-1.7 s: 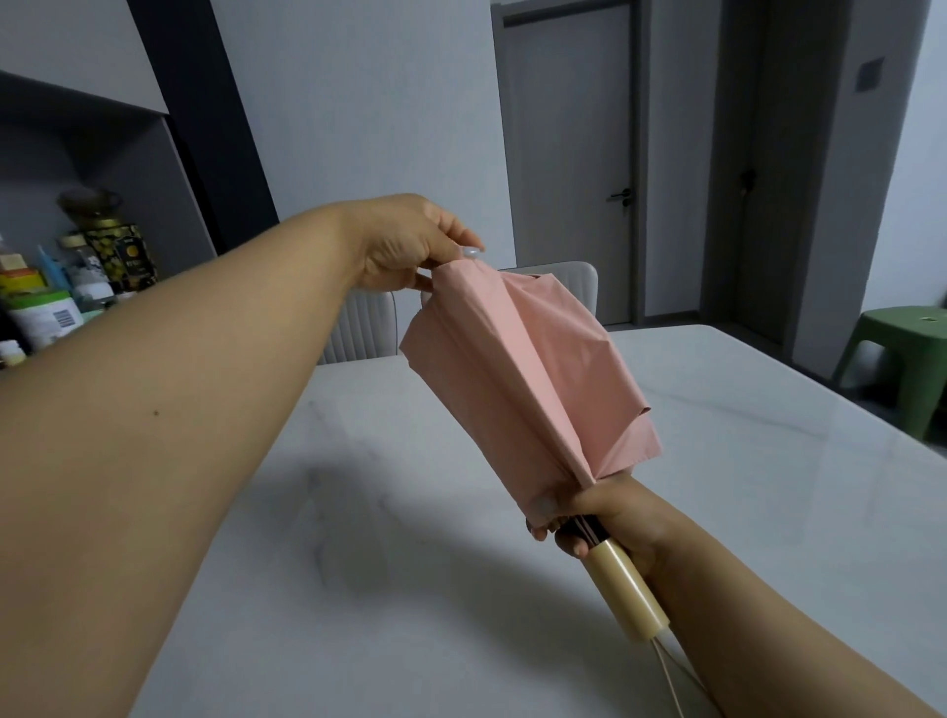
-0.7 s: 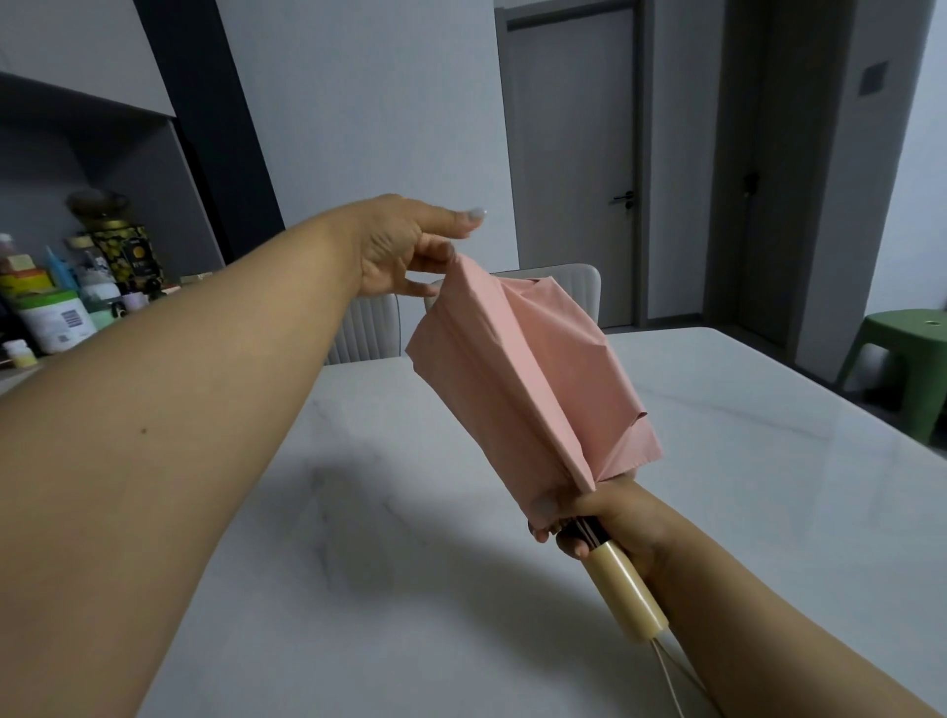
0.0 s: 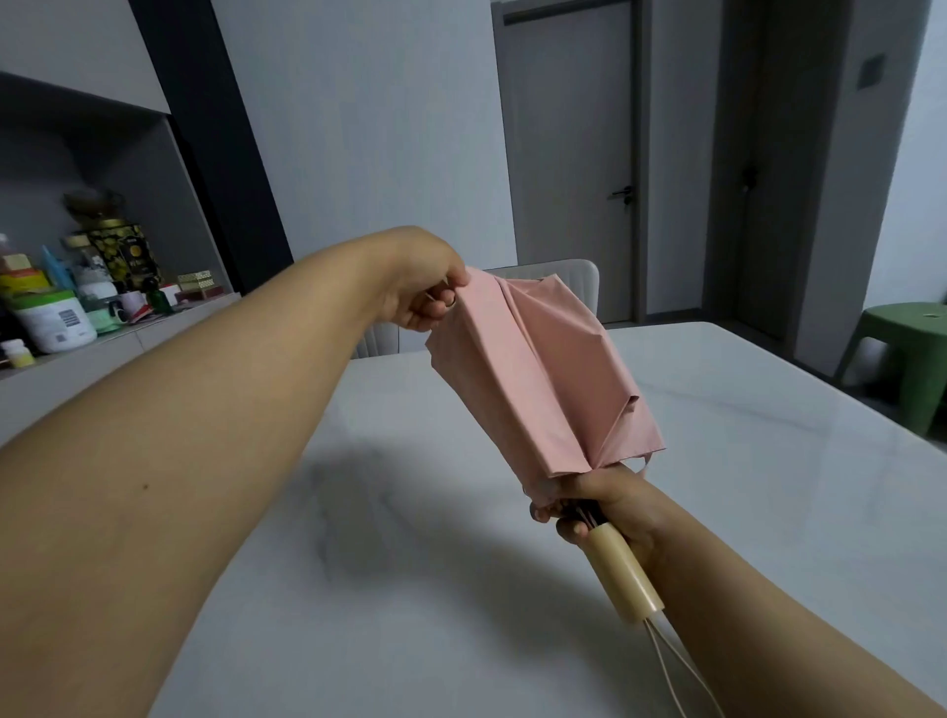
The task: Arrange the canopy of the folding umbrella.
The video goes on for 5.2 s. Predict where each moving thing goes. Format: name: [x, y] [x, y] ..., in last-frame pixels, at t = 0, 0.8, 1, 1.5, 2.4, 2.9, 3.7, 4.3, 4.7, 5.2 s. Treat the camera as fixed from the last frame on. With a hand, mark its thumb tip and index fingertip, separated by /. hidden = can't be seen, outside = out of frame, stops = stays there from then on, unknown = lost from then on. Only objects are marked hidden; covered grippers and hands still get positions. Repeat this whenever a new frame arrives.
pink folding umbrella: [545, 412] [551, 416] [547, 413] [539, 413] [527, 414] [528, 405] [535, 398] [528, 400] [529, 396] [534, 389]
left hand: [456, 283]/[458, 284] [429, 325]/[425, 318] [442, 343]/[439, 314] [495, 375]/[478, 353] [484, 373]/[466, 366] [492, 378]/[481, 374] [508, 227]/[484, 264] [473, 239]/[466, 258] [471, 251]/[482, 238] [442, 208]/[450, 210]
right hand: [538, 507]/[529, 488] [531, 482]/[543, 485] [524, 486]/[530, 484] [521, 484]/[507, 498] [514, 470]/[500, 499] [524, 466]/[533, 505] [530, 470]/[529, 500] [532, 470]/[532, 501] [532, 468]/[538, 501] [538, 462]/[542, 499]

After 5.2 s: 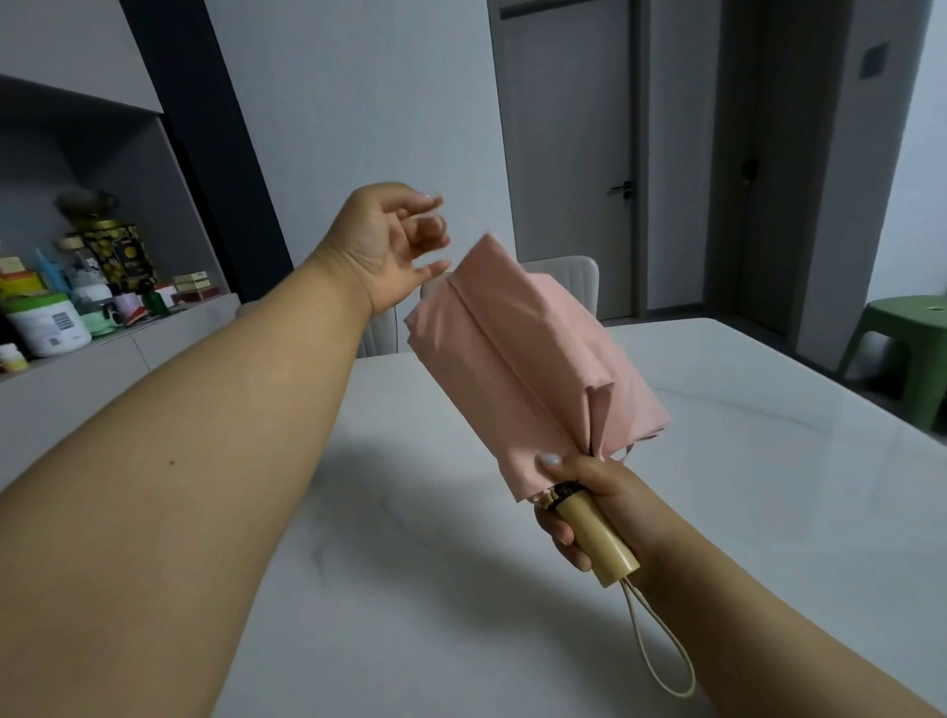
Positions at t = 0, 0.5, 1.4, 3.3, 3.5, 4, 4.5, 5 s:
pink folding umbrella: [533, 392] [529, 397] [551, 402] [596, 382] [595, 381] [592, 379] [605, 381] [592, 376]
left hand: [436, 207]/[444, 208] [468, 196]/[460, 247] [492, 267]/[491, 283] [597, 425]/[640, 435] unknown

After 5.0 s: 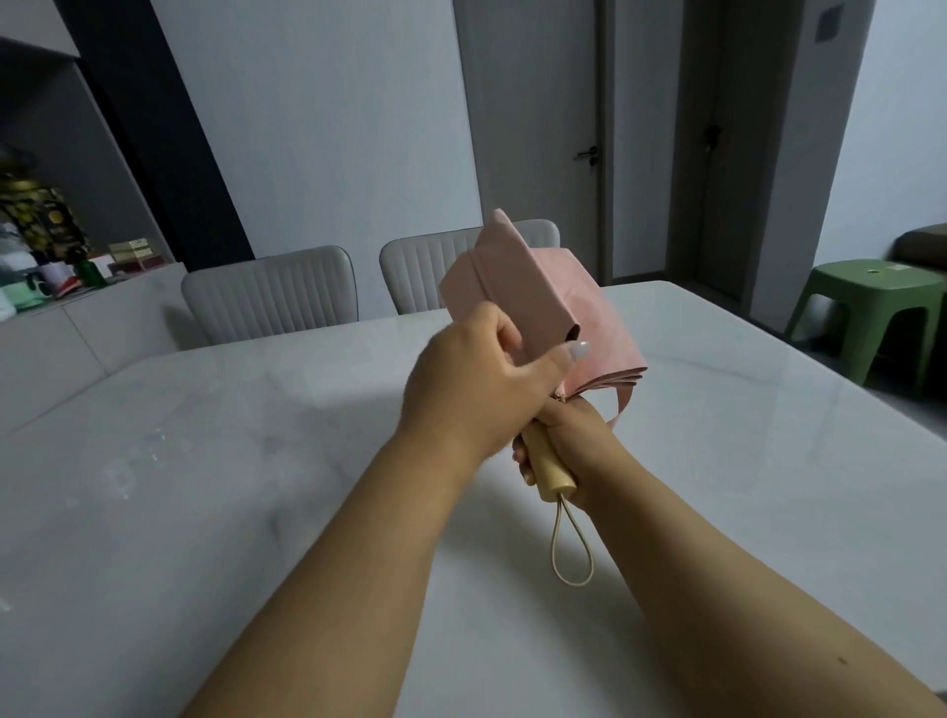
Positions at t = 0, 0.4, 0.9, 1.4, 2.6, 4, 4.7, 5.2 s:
pink folding umbrella: [536, 329] [539, 336] [529, 337] [511, 334] [517, 333] [499, 344] [498, 334] [506, 354]
left hand: [578, 336]/[521, 343] [469, 353]/[467, 364] [478, 396]/[486, 391] [433, 192]/[424, 206] [465, 221]/[429, 262] [474, 152]/[464, 178] [431, 158]/[418, 134] [446, 201]/[458, 190]
right hand: [514, 409]/[509, 426] [500, 405]/[499, 413] [510, 388]/[503, 416] [497, 408]/[499, 440] [492, 415]/[491, 440] [492, 451]/[477, 436] [498, 447]/[477, 420] [486, 447]/[489, 438]

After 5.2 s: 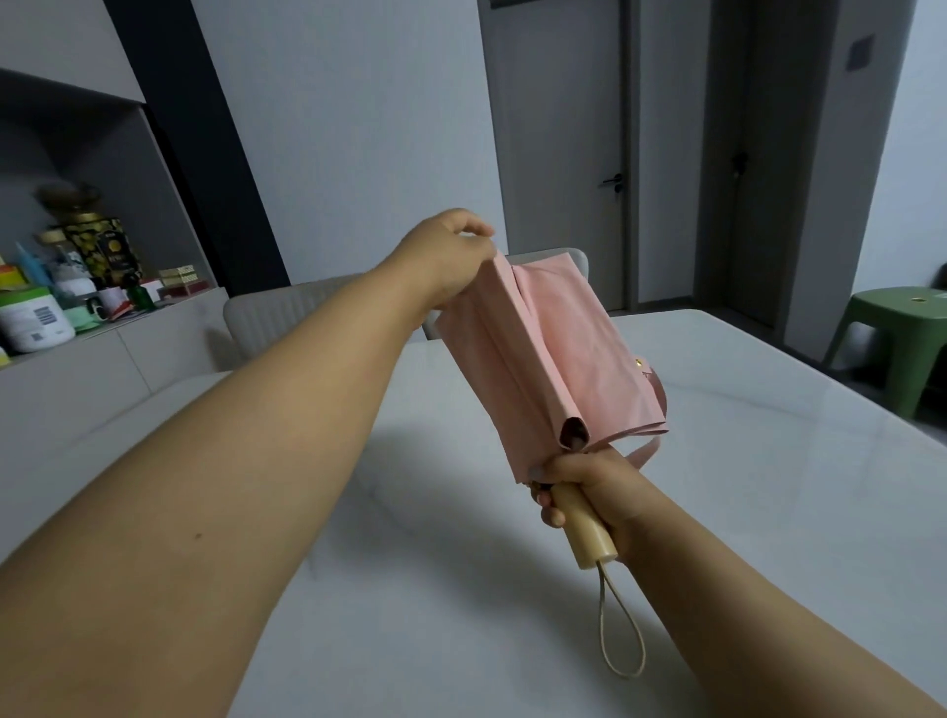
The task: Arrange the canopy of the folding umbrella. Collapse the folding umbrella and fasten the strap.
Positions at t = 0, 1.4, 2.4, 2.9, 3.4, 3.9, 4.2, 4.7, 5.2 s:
pink folding umbrella: [545, 388] [543, 389] [455, 439] [437, 441] [432, 441] [443, 437] [448, 428] [474, 448] [475, 463]
left hand: [487, 239]/[498, 228] [515, 324]/[466, 319] [432, 407]/[466, 413] [431, 404]/[465, 402] [422, 400]/[459, 402] [434, 398]/[478, 401] [446, 398]/[476, 391] [500, 442]/[530, 444] [514, 478]/[489, 450]
right hand: [524, 482]/[526, 472] [521, 477]/[513, 478] [479, 558]/[504, 556] [480, 528]/[495, 523] [454, 542]/[459, 537] [453, 511]/[461, 525] unknown

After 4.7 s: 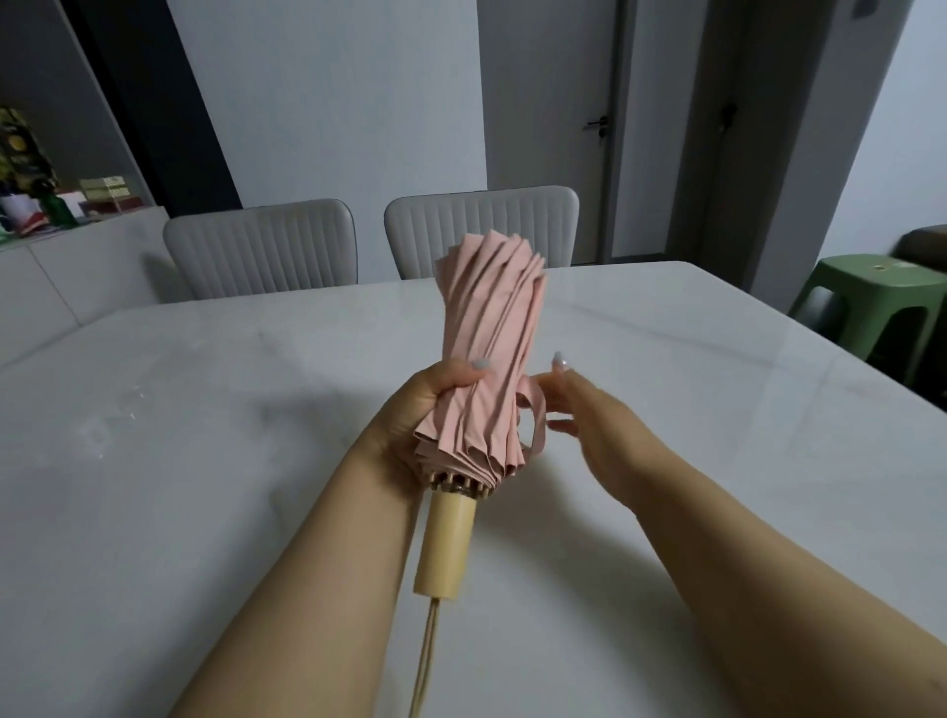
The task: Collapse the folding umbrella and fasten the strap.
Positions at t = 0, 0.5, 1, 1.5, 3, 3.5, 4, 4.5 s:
pink folding umbrella: [476, 392] [469, 410] [519, 425] [514, 448] [519, 488] stops
left hand: [510, 386]/[539, 390] [513, 427]/[481, 396] [513, 418]/[491, 389] [502, 407]/[473, 346] [497, 524]/[493, 467] [493, 523]/[496, 473] [497, 527]/[491, 487] [520, 534]/[487, 489]
right hand: [549, 365]/[512, 406] [519, 446]/[534, 485] [530, 462]/[540, 463] [525, 417]/[516, 417] [521, 456]/[524, 457] [515, 485]/[529, 467] [507, 461]/[537, 456] [506, 463]/[538, 449]

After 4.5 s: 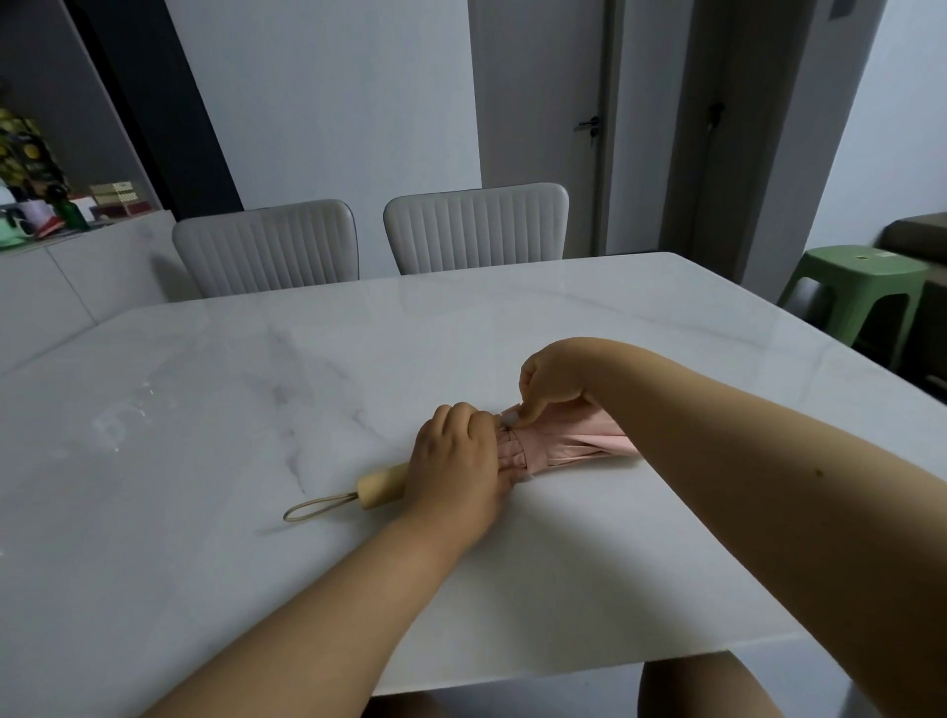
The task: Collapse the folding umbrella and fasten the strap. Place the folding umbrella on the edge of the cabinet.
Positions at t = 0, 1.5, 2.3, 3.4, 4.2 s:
pink folding umbrella: [518, 450] [528, 390] [501, 367] [10, 361] outside
left hand: [515, 489]/[485, 448] [528, 417]/[509, 404] [351, 324]/[383, 359] outside outside
right hand: [501, 424]/[529, 414] [589, 319]/[602, 314] [593, 314]/[589, 313] [107, 255]/[125, 293] outside

